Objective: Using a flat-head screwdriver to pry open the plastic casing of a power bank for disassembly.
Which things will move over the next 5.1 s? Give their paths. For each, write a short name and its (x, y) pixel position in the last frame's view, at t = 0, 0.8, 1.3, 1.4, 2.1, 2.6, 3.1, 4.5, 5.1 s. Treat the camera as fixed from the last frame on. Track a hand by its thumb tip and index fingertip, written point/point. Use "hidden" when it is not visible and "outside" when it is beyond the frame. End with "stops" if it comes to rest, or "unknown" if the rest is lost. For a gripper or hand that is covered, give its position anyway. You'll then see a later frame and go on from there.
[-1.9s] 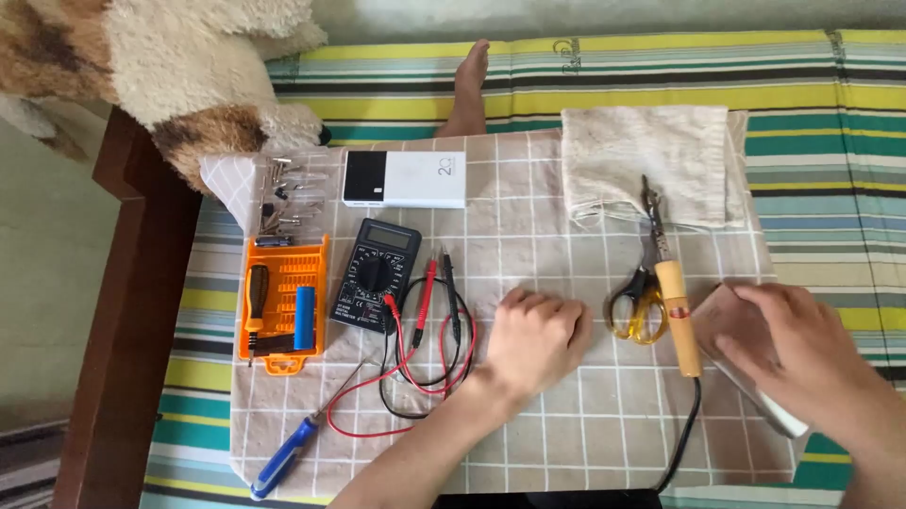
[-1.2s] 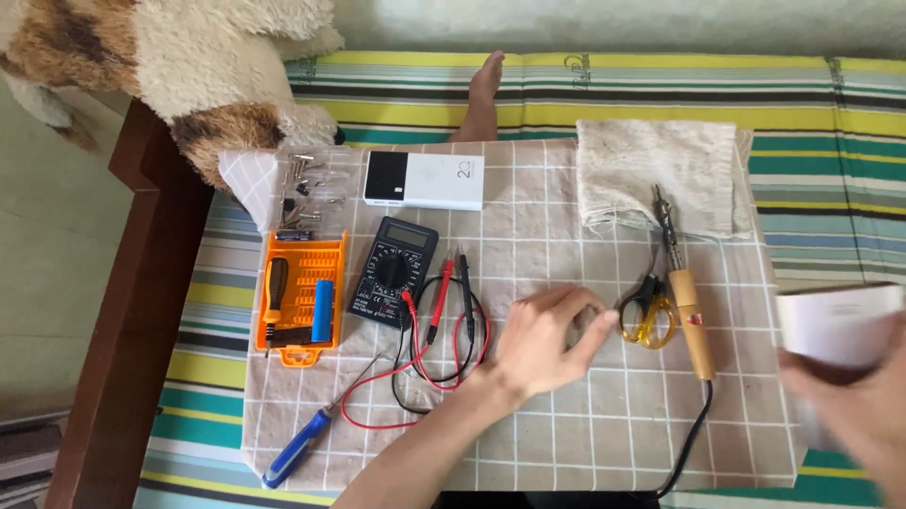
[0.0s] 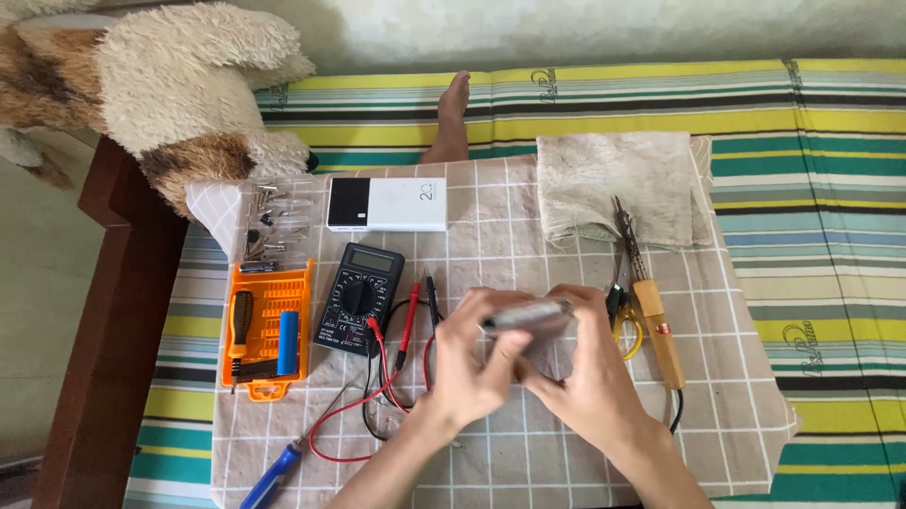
rose-gold power bank: (527, 322) (511, 348) (485, 310) (486, 319) (514, 322) (521, 341) (518, 340) (500, 332) (487, 312)
blue-handled flat-head screwdriver: (282, 465) (251, 501) (232, 496) (319, 400) (820, 385) (760, 357) (754, 341) (583, 414) (577, 347)
left hand: (522, 328)/(529, 304) (520, 301)/(542, 281) (527, 318)/(520, 287) (524, 319)/(505, 283) (558, 319)/(522, 283) (551, 343)/(545, 299) (537, 344)/(533, 313) (539, 333)/(530, 313) (529, 327)/(523, 295)
right hand: (512, 364)/(551, 306) (279, 482)/(260, 455) outside/(214, 501) (318, 457)/(294, 421) outside/(789, 429) (821, 324)/(752, 412) (820, 308)/(743, 389) (575, 373)/(545, 375) (609, 303)/(562, 290)

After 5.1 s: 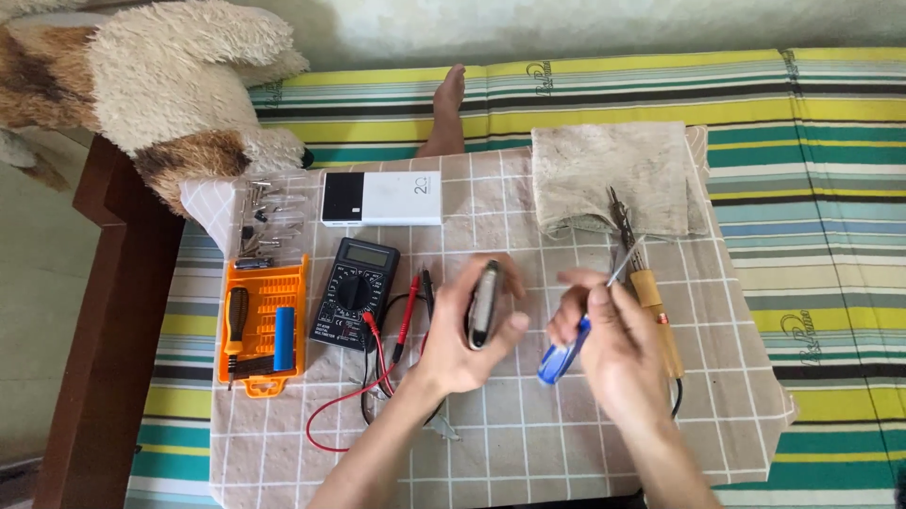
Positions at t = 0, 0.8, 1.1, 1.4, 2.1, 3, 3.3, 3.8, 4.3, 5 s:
rose-gold power bank: (483, 305) (528, 365) (520, 368) (499, 340) (437, 363) (448, 360) (482, 368) (496, 363) (494, 336) (529, 347)
blue-handled flat-head screwdriver: (573, 339) (581, 284) (576, 291) (570, 300) (523, 357) (531, 355) (562, 373) (566, 369) (550, 293) (586, 282)
left hand: (525, 319)/(519, 288) (559, 423)/(577, 339) (551, 432)/(547, 363) (519, 398)/(542, 357) (380, 350)/(461, 380) (400, 354)/(471, 372) (472, 412)/(507, 396) (483, 404)/(517, 390) (535, 387)/(534, 344) (565, 384)/(574, 324)
right hand: (605, 295)/(558, 283) (615, 224)/(575, 246) (611, 235)/(566, 250) (611, 234)/(615, 219) (635, 324)/(599, 293) (636, 333)/(605, 299) (674, 355)/(630, 338) (643, 339)/(623, 353) (616, 313)/(631, 201) (586, 298)/(584, 289)

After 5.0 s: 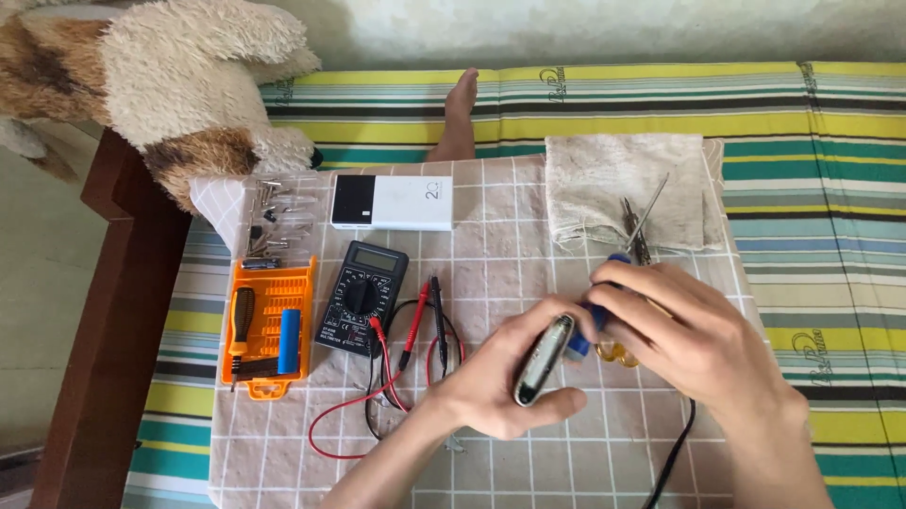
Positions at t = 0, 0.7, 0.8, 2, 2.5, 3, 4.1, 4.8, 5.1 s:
rose-gold power bank: (544, 361) (514, 337) (515, 340) (534, 342) (525, 343) (537, 379) (560, 346) (546, 344) (543, 344)
blue-handled flat-head screwdriver: (603, 294) (743, 346) (743, 356) (649, 430) (730, 361) (623, 431) outside (686, 462) (660, 481)
left hand: (580, 400)/(591, 338) (520, 351)/(526, 313) (521, 357)/(523, 316) (552, 379)/(548, 313) (534, 373)/(538, 321) (548, 385)/(576, 345) (604, 404)/(571, 313) (567, 368)/(557, 319) (567, 383)/(554, 316)
right hand: (602, 310)/(600, 301) (708, 389)/(746, 365) (777, 346)/(734, 394) (733, 430)/(589, 431) (743, 304)/(724, 393) unknown

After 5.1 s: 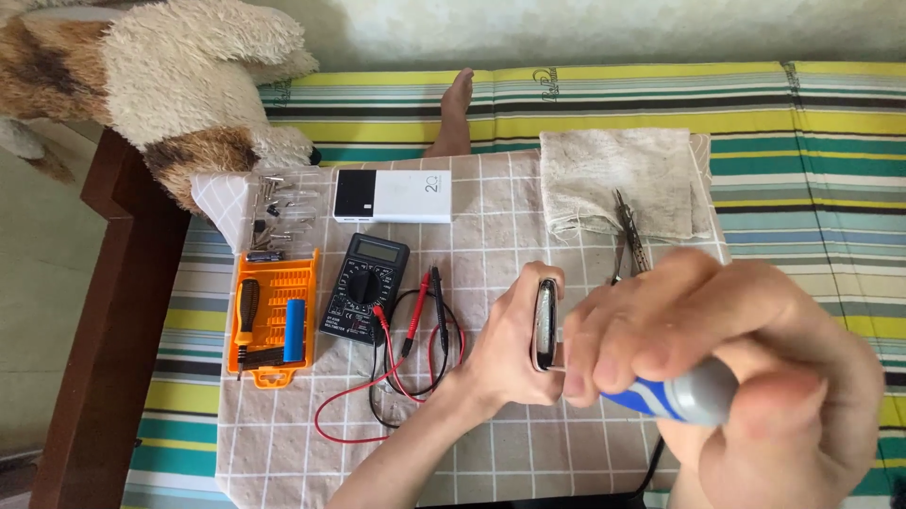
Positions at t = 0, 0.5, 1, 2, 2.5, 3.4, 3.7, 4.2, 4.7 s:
rose-gold power bank: (544, 325) (542, 325) (540, 325) (570, 360) (567, 360) (550, 335) (529, 321) (504, 319) (484, 333)
blue-handled flat-head screwdriver: (651, 392) (642, 386) (672, 351) (679, 371) (709, 403) (694, 408) (702, 349) (667, 311) (565, 271)
left hand: (567, 362)/(554, 298) (560, 358)/(553, 300) (562, 342)/(553, 303) (591, 383)/(566, 315) (586, 379)/(564, 314) (579, 364)/(548, 297) (545, 346)/(529, 293) (524, 349)/(513, 298) (512, 342)/(534, 299)
right hand: (795, 389)/(640, 368) (761, 410)/(619, 368) (749, 395)/(669, 368) (782, 401)/(715, 395) (903, 398)/(863, 409) (768, 431)/(802, 449) (796, 324)/(756, 408) (686, 281)/(656, 335) (581, 233)/(572, 298)

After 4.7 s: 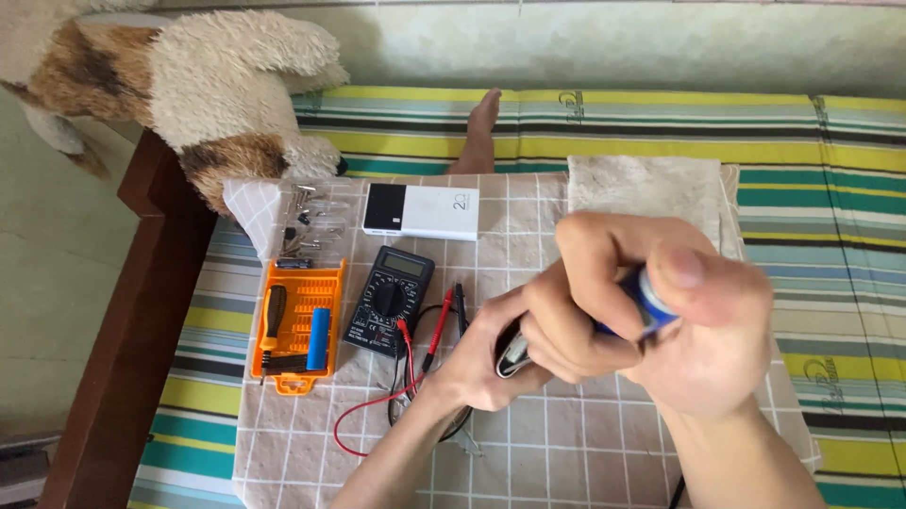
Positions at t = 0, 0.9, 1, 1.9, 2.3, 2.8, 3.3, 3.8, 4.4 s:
rose-gold power bank: (511, 352) (504, 317) (503, 313) (534, 356) (546, 371) (574, 388) (577, 385) (580, 383) (601, 385)
blue-handled flat-head screwdriver: (630, 304) (488, 289) (494, 291) (731, 331) (737, 402) (702, 427) (704, 435) (704, 436) (689, 464)
left hand: (539, 363)/(563, 322) (545, 325)/(534, 285) (550, 330)/(537, 293) (557, 361)/(567, 358) (565, 363)/(584, 368) (600, 377)/(598, 377) (601, 373)/(603, 369) (607, 382)/(603, 366) (592, 388)/(632, 343)
right hand: (657, 271)/(630, 329) (513, 253)/(483, 322) (519, 254)/(468, 308) (807, 327)/(771, 299) (820, 441)/(809, 383) (791, 497)/(771, 430) (824, 475)/(779, 443) (820, 477)/(778, 453) (682, 441)/(713, 443)

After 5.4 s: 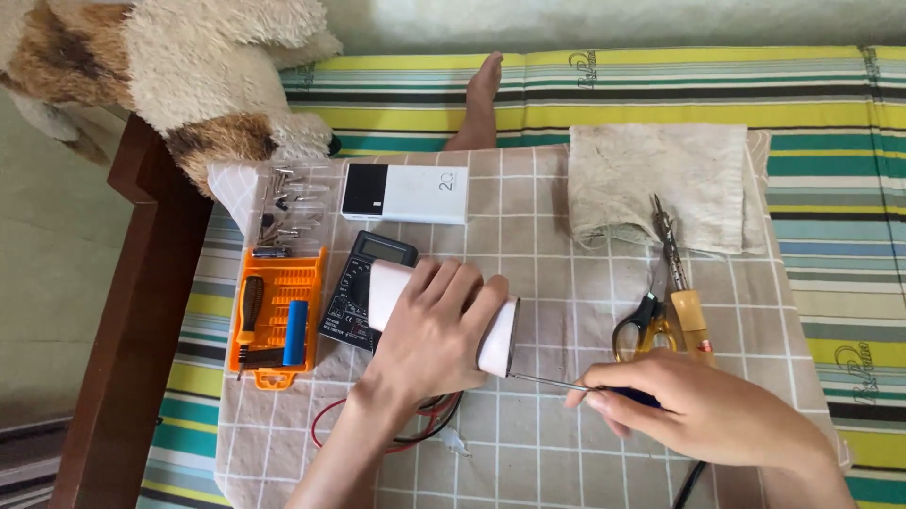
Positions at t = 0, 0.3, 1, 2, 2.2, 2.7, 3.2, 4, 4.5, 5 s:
rose-gold power bank: (443, 317) (435, 323) (399, 326) (444, 364) (446, 373) (418, 371) (428, 374) (442, 336) (446, 330) (435, 345)
blue-handled flat-head screwdriver: (623, 394) (629, 391) (589, 390) (605, 344) (611, 367) (603, 343) (620, 367) (614, 333) (634, 326) (620, 328)
black multimeter with test leads: (361, 283) (361, 283) (361, 283) (361, 283) (361, 283) (361, 283) (361, 283) (366, 272) (358, 263) (357, 260)
left hand: (481, 331)/(496, 294) (477, 323)/(499, 302) (434, 321)/(455, 300) (453, 383)/(452, 345) (455, 399)/(451, 352) (453, 385)/(440, 331) (472, 387)/(456, 336) (498, 346)/(464, 294) (515, 340)/(475, 292) (481, 372)/(469, 313)
right hand: (594, 402)/(567, 417) (588, 404)/(568, 418) (549, 397)/(546, 408) (612, 372)/(548, 329) (603, 397)/(586, 342) (573, 370)/(560, 351) (584, 391)/(567, 388) (586, 345)/(567, 334) (600, 344)/(578, 329) (600, 343)/(563, 318)

